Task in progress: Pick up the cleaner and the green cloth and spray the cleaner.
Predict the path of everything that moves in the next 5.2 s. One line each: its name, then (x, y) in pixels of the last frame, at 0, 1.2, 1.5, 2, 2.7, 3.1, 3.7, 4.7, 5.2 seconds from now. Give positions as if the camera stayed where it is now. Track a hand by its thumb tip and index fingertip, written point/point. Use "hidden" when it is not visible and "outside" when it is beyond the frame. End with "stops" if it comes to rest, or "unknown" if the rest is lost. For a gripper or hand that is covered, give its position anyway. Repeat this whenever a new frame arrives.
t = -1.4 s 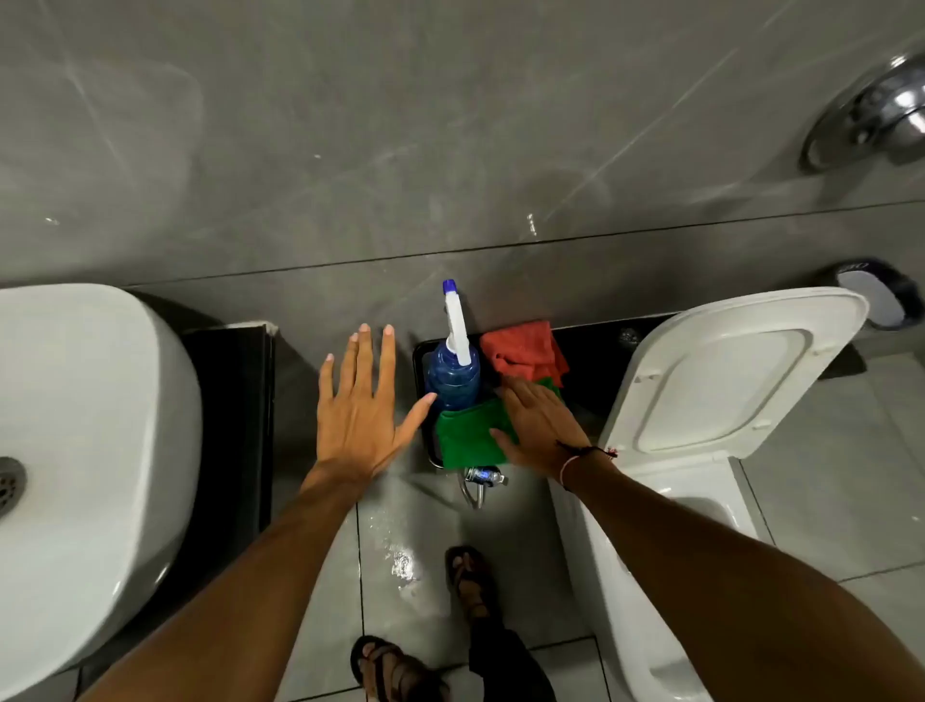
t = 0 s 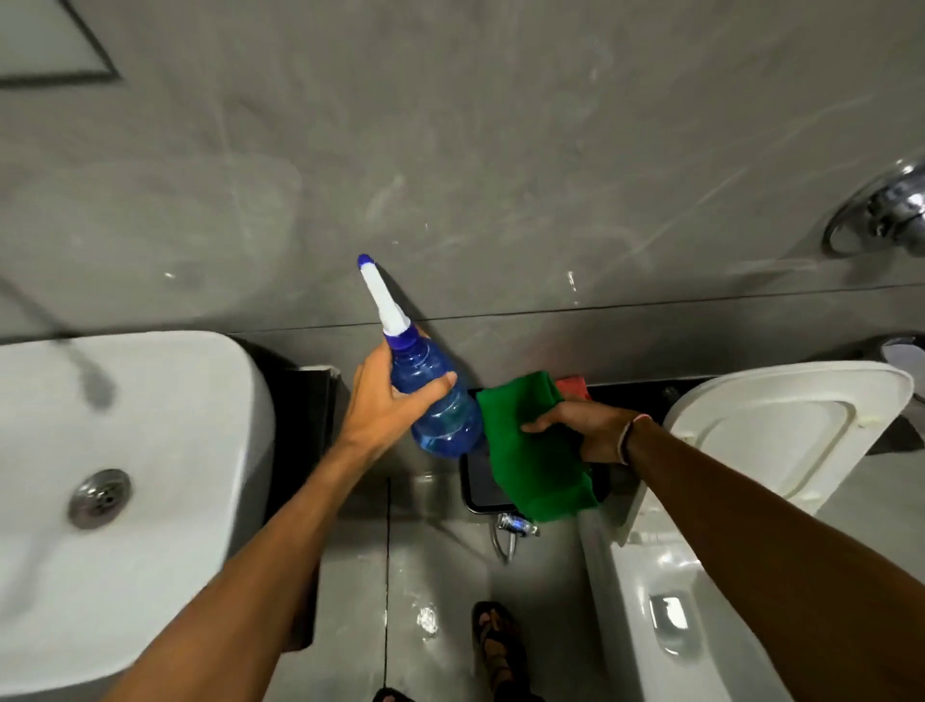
blue spray bottle: (426, 385) (113, 616) (115, 639) (121, 646) (125, 666) (113, 671) (91, 683) outside outside
green cloth: (532, 446) (254, 373) (242, 365) (227, 351) (224, 359) (214, 360) (211, 348) (209, 368) (210, 371)
left hand: (451, 379)/(433, 350) (160, 470)/(92, 419) (182, 492)/(155, 456) (197, 496)/(147, 541) (192, 518)/(172, 569) (199, 518)/(187, 536) (188, 527)/(158, 559) (227, 611)/(196, 610) (211, 579)/(167, 598)
right hand: (526, 437)/(511, 427) (253, 298)/(216, 328) (247, 272)/(186, 322) (232, 252)/(185, 302) (232, 265)/(183, 310) (223, 268)/(173, 313) (223, 254)/(170, 296) (232, 273)/(173, 317) (227, 274)/(176, 315)

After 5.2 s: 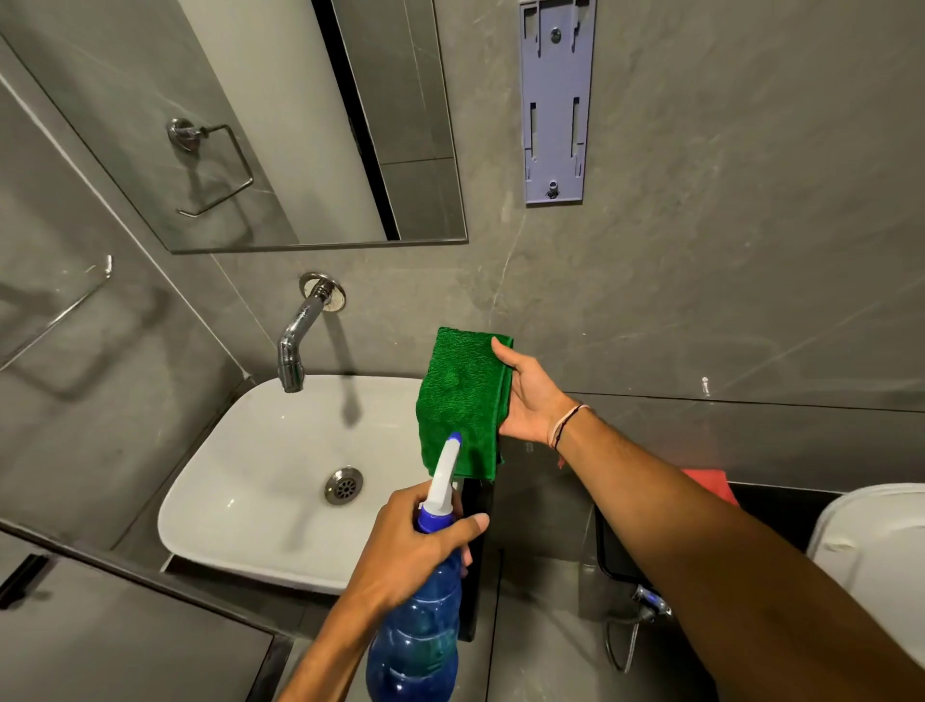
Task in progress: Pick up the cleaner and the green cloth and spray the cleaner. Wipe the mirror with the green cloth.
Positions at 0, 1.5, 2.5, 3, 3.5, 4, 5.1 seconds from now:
blue spray bottle: (422, 593) (569, 520) (644, 478) (629, 475) (629, 475) (629, 475) hidden
green cloth: (464, 402) (652, 429) (786, 489) (754, 451) (551, 365) (444, 350) outside
left hand: (485, 518)/(452, 527) (582, 488)/(572, 442) (673, 462)/(647, 442) (601, 465)/(602, 440) (524, 347)/(560, 347) (400, 330)/(441, 316) outside
right hand: (486, 344)/(451, 366) (690, 379)/(643, 388) (848, 453)/(791, 448) (808, 409)/(757, 409) (564, 307)/(532, 313) (431, 248)/(457, 250) outside

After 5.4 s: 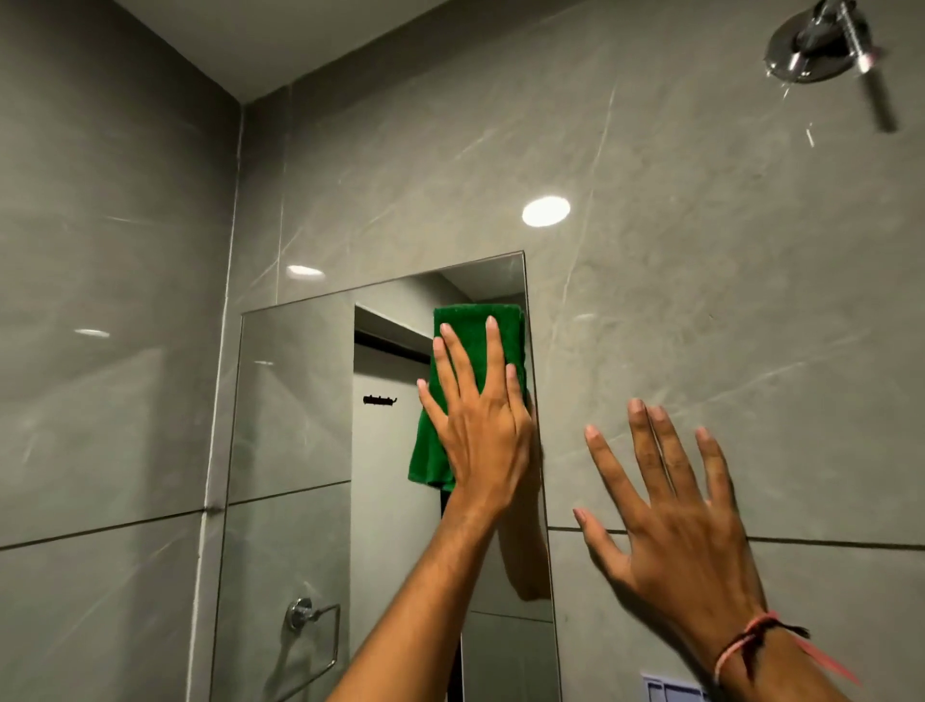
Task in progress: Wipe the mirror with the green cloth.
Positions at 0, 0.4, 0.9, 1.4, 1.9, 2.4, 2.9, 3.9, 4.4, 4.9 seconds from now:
green cloth: (467, 391) (465, 332) (463, 332) (406, 341) (309, 362) (254, 380) (263, 377) (424, 424) (263, 422) (272, 472)
left hand: (506, 370)/(482, 323) (500, 310)/(476, 267) (497, 311)/(473, 268) (436, 328)/(420, 284) (333, 344)/(317, 309) (273, 362)/(260, 328) (288, 358)/(271, 323) (462, 413)/(439, 367) (286, 401)/(263, 371) (299, 451)/(272, 420)
right hand: (585, 513)/(605, 425) (582, 498)/(603, 416) (549, 346)/(570, 275) (548, 344)/(570, 275) (539, 354)/(540, 287) (453, 380)/(462, 318) (455, 380)/(462, 319) (571, 358)/(581, 297) (542, 378)/(544, 317) (545, 381)/(543, 318)

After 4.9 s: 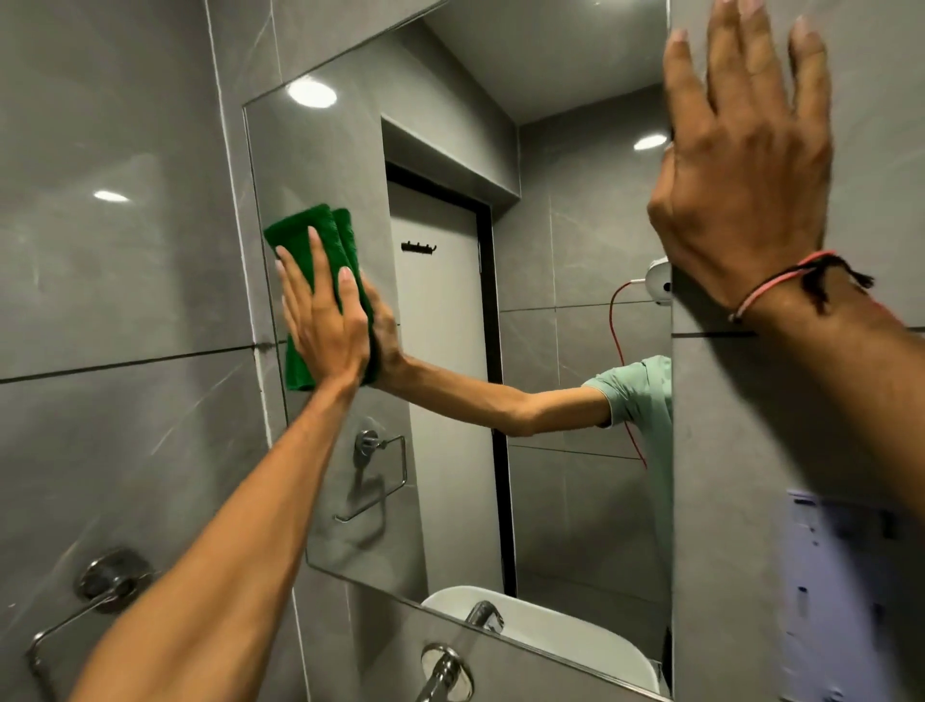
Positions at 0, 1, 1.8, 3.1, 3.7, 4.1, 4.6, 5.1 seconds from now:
green cloth: (317, 297) (483, 378) (296, 419) (564, 544) (323, 520) (337, 543) (620, 638) (674, 363)
left hand: (344, 271)/(306, 237) (525, 367)/(491, 311) (318, 397)/(284, 369) (595, 524)/(562, 465) (344, 506)/(314, 470) (365, 525)/(328, 495) (640, 595)/(585, 540) (707, 370)/(675, 287)
right hand: (688, 128)/(702, 7) (752, 184)/(801, 64) (691, 246)/(699, 142) (662, 366)/(711, 254) (598, 411)/(640, 324) (599, 411)/(639, 324) (658, 400)/(651, 319) (831, 300)/(837, 231)

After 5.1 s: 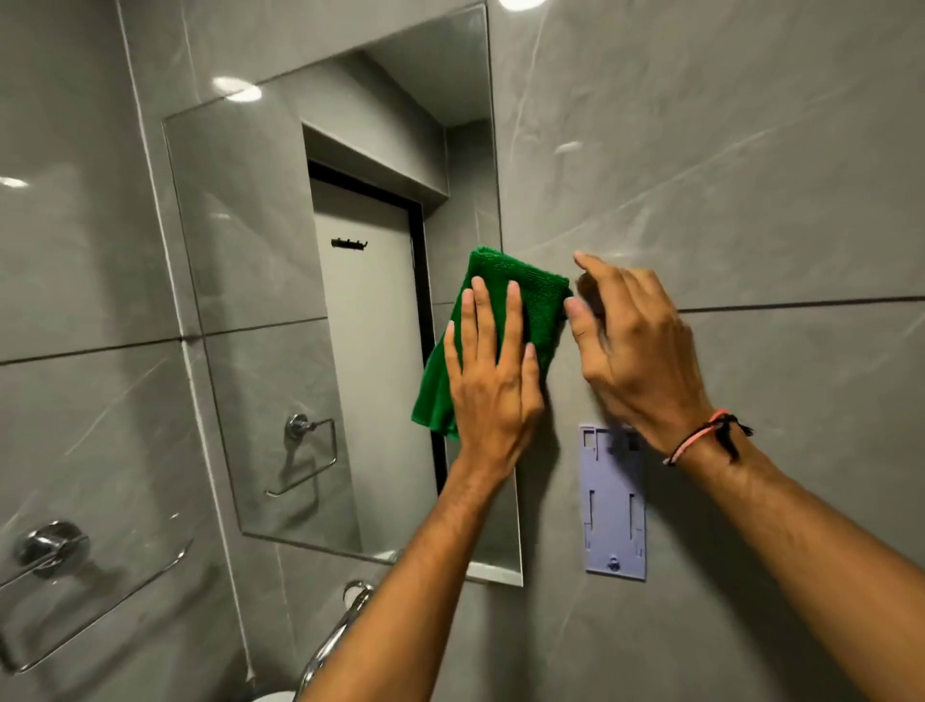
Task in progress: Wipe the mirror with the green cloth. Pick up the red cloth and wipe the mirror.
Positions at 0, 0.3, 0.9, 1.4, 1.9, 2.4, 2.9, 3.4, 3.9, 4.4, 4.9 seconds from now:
green cloth: (491, 340) (486, 334) (516, 438) (705, 606) outside outside outside outside stops
left hand: (524, 346)/(500, 288) (510, 357)/(481, 288) (455, 443)/(465, 405) (570, 538)/(589, 525) outside outside outside outside outside outside outside
right hand: (574, 297)/(584, 253) (518, 324)/(550, 290) (576, 356)/(596, 314) (778, 567)/(800, 551) outside outside outside outside outside outside outside

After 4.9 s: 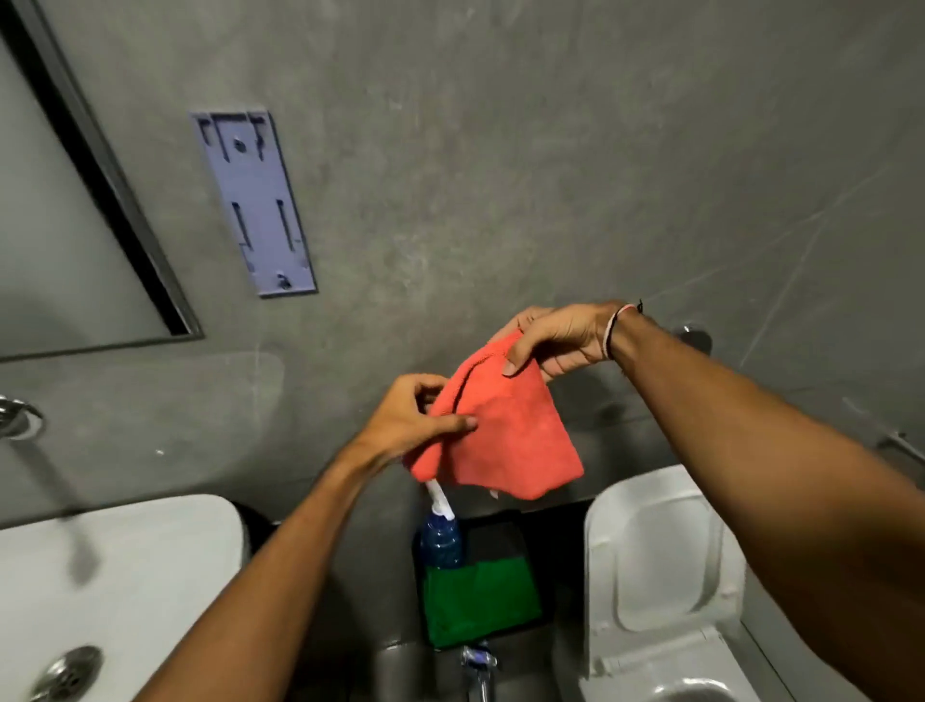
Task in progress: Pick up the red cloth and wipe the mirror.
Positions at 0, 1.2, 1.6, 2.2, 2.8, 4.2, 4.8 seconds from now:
red cloth: (499, 423) outside outside outside outside outside outside
left hand: (471, 431)/(463, 403) outside (59, 144)/outside outside (62, 101)/outside unknown
right hand: (509, 378)/(481, 377) (0, 4)/outside outside outside outside outside outside

